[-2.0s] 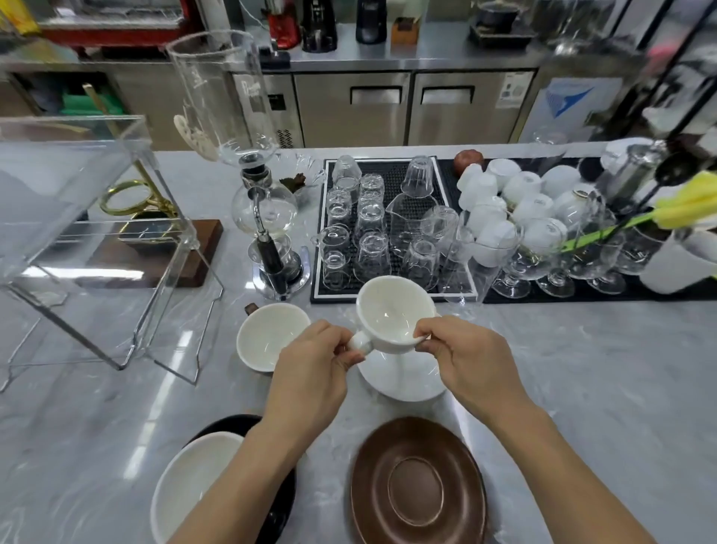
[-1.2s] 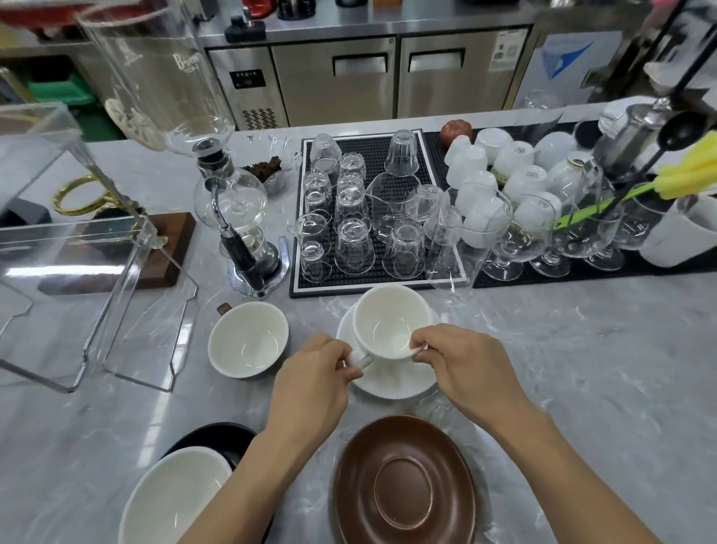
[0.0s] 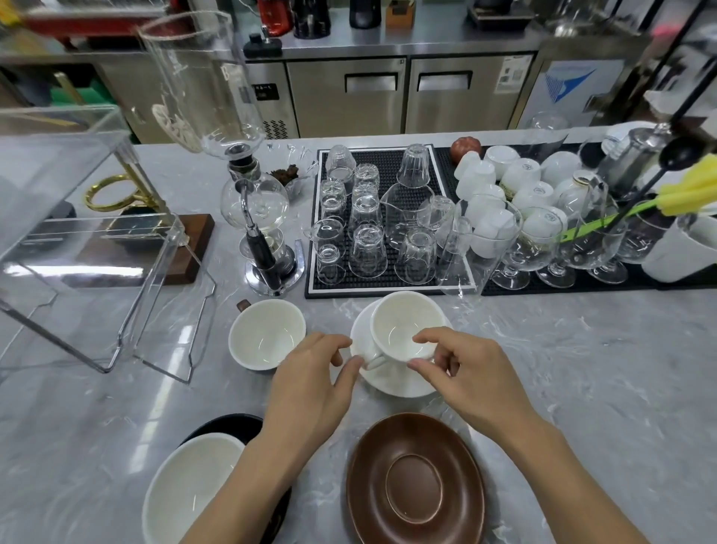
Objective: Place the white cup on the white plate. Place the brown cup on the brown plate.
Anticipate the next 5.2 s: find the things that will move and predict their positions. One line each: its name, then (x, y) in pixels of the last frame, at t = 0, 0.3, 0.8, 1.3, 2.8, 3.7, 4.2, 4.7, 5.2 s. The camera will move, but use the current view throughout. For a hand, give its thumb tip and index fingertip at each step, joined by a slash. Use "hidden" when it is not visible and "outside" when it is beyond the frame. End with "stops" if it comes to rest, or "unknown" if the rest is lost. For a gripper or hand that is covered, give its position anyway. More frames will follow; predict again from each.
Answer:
brown cup with white interior: (267, 334) (267, 334) (267, 334) (270, 335) (408, 478) (421, 490) stops
left hand: (359, 355)/(353, 340) (284, 345)/(293, 343) (234, 338)/(226, 344) (236, 336)/(238, 353) (363, 477)/(346, 506) (377, 485)/(369, 515) (381, 489)/(378, 515) (309, 510)/outside (126, 525)/outside
right hand: (410, 363)/(411, 342) (362, 344)/(360, 335) (297, 324)/(303, 318) (297, 323)/(307, 339) (448, 468)/(431, 479) (459, 482)/(445, 486) (455, 486)/(442, 480) (425, 489)/(429, 500) (247, 536)/outside

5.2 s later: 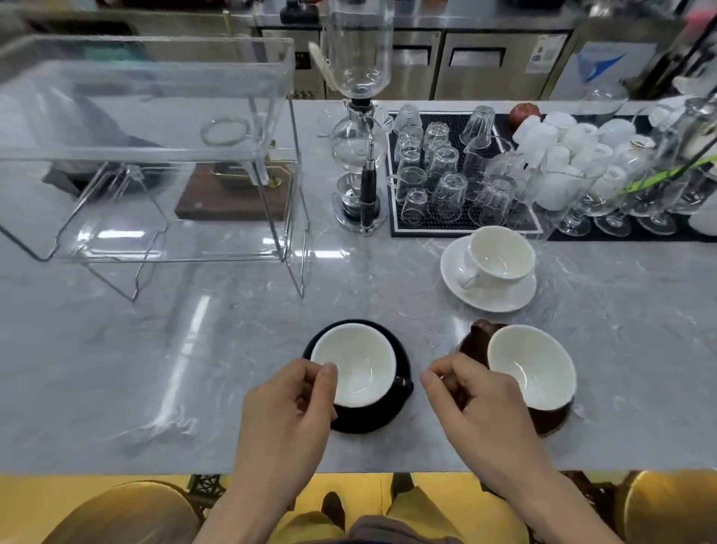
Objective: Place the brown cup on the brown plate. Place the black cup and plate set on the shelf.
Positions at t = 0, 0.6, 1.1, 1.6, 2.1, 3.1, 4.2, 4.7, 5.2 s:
black cup with white interior: (354, 365) (354, 365) (357, 365) (357, 365) (323, 361) outside outside (45, 20) (78, 49)
black saucer: (357, 376) (357, 376) (356, 376) (355, 377) (325, 372) (8, 296) (9, 25) (72, 65) (98, 87)
left hand: (329, 363)/(337, 384) (301, 352)/(294, 346) (317, 363)/(306, 358) (316, 362)/(312, 367) (280, 367)/(275, 369) outside outside outside outside
right hand: (422, 374)/(425, 391) (402, 371)/(418, 354) (392, 375)/(397, 367) (390, 376)/(391, 371) (358, 366)/(362, 358) (29, 291)/(58, 254) outside outside/(99, 26) (83, 22)/(122, 53)

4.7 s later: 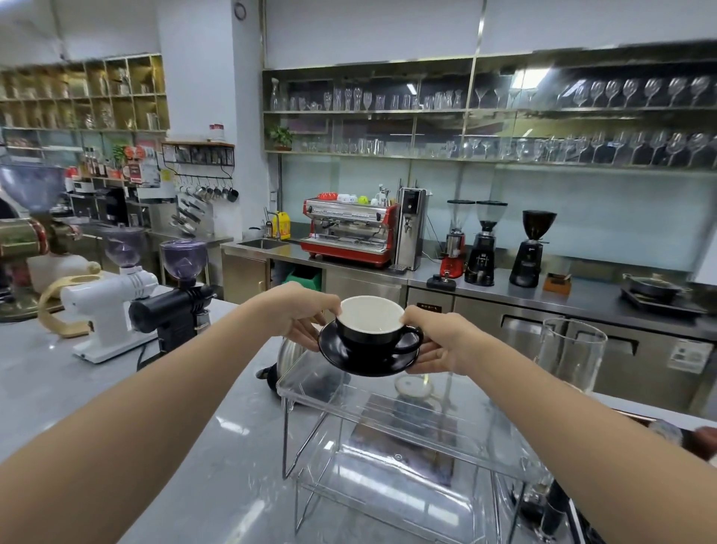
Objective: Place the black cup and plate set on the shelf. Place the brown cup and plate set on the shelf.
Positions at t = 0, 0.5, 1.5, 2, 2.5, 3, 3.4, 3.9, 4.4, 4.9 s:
left hand: (338, 316)/(324, 327) (340, 328)/(332, 333) (337, 320)/(327, 327) (396, 294)/(390, 311) (618, 372)/(611, 393) outside outside outside outside outside
right hand: (400, 328)/(407, 340) (399, 336)/(404, 349) (401, 329)/(411, 344) (463, 308)/(464, 329) (684, 397)/(665, 408) outside outside outside outside outside

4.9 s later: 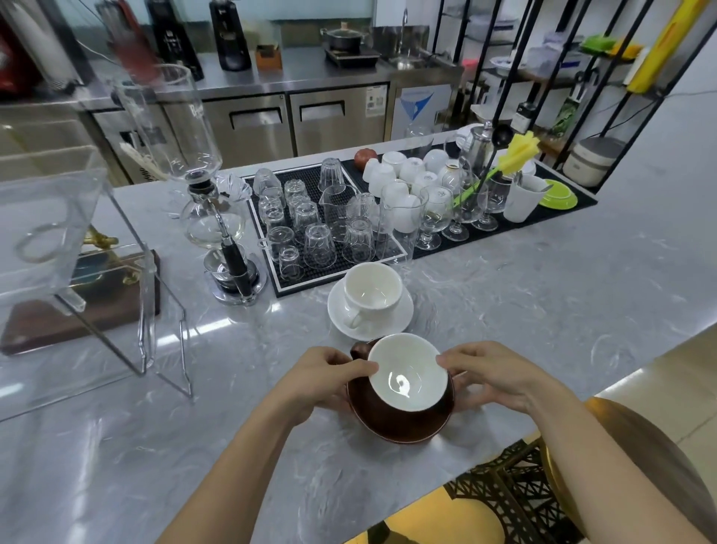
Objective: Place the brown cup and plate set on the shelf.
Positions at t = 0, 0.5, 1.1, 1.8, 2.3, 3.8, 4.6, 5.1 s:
brown cup with white interior: (407, 374) (348, 309) (117, 95) outside outside outside outside outside
brown saucer: (400, 393) (344, 338) (145, 164) outside outside (22, 225) (19, 241) outside
left hand: (375, 366)/(359, 373) (308, 307)/(293, 317) (7, 71)/(29, 130) outside outside outside outside outside
right hand: (435, 366)/(433, 373) (386, 302)/(387, 312) (181, 54)/(222, 105) outside outside outside/(1, 157) outside outside

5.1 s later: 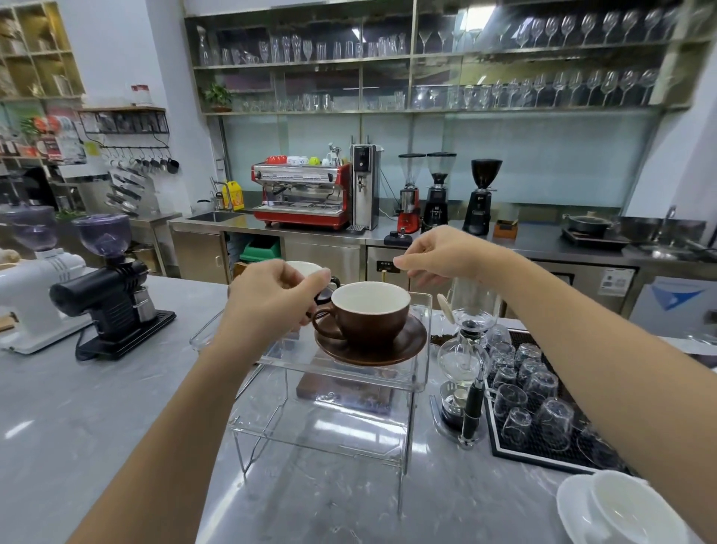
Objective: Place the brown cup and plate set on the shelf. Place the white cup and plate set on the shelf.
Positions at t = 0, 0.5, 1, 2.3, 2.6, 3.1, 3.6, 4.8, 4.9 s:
white cup: (633, 513) (633, 513) (633, 513) (633, 513) (639, 518) (635, 517) (631, 526) outside outside
white saucer: (605, 518) (605, 518) (605, 518) (605, 518) outside outside outside outside outside
left hand: (326, 268)/(309, 290) (465, 310)/(457, 293) (595, 450)/(580, 390) outside/(582, 485) outside/(626, 491) outside/(604, 486) outside/(583, 493) outside outside
right hand: (391, 260)/(402, 266) (482, 308)/(488, 289) (611, 446)/(631, 373) outside/(685, 527) outside/(677, 516) outside/(670, 509) outside/(663, 525) outside outside

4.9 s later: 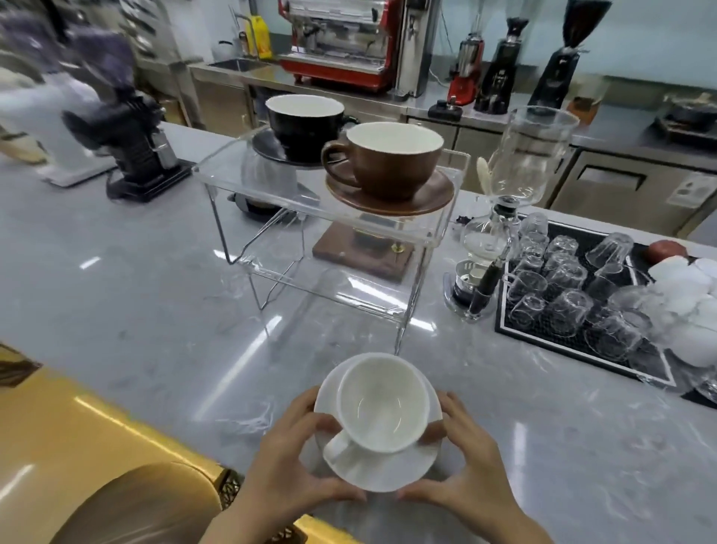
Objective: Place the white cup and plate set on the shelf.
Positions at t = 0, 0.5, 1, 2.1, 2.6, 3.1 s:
white cup: (382, 406) (301, 363) (282, 282) (328, 224) (337, 229) (336, 229)
white saucer: (378, 426) (299, 386) (281, 308) (324, 250) (332, 253) (332, 252)
left hand: (369, 501)/(350, 429) (277, 452)/(266, 387) (248, 356)/(243, 306) (297, 277)/(299, 235) (305, 277)/(315, 242) (309, 274)/(310, 241)
right hand: (388, 485)/(414, 432) (299, 444)/(335, 399) (271, 360)/(311, 326) (304, 278)/(329, 256) (313, 279)/(333, 256) (320, 271)/(345, 261)

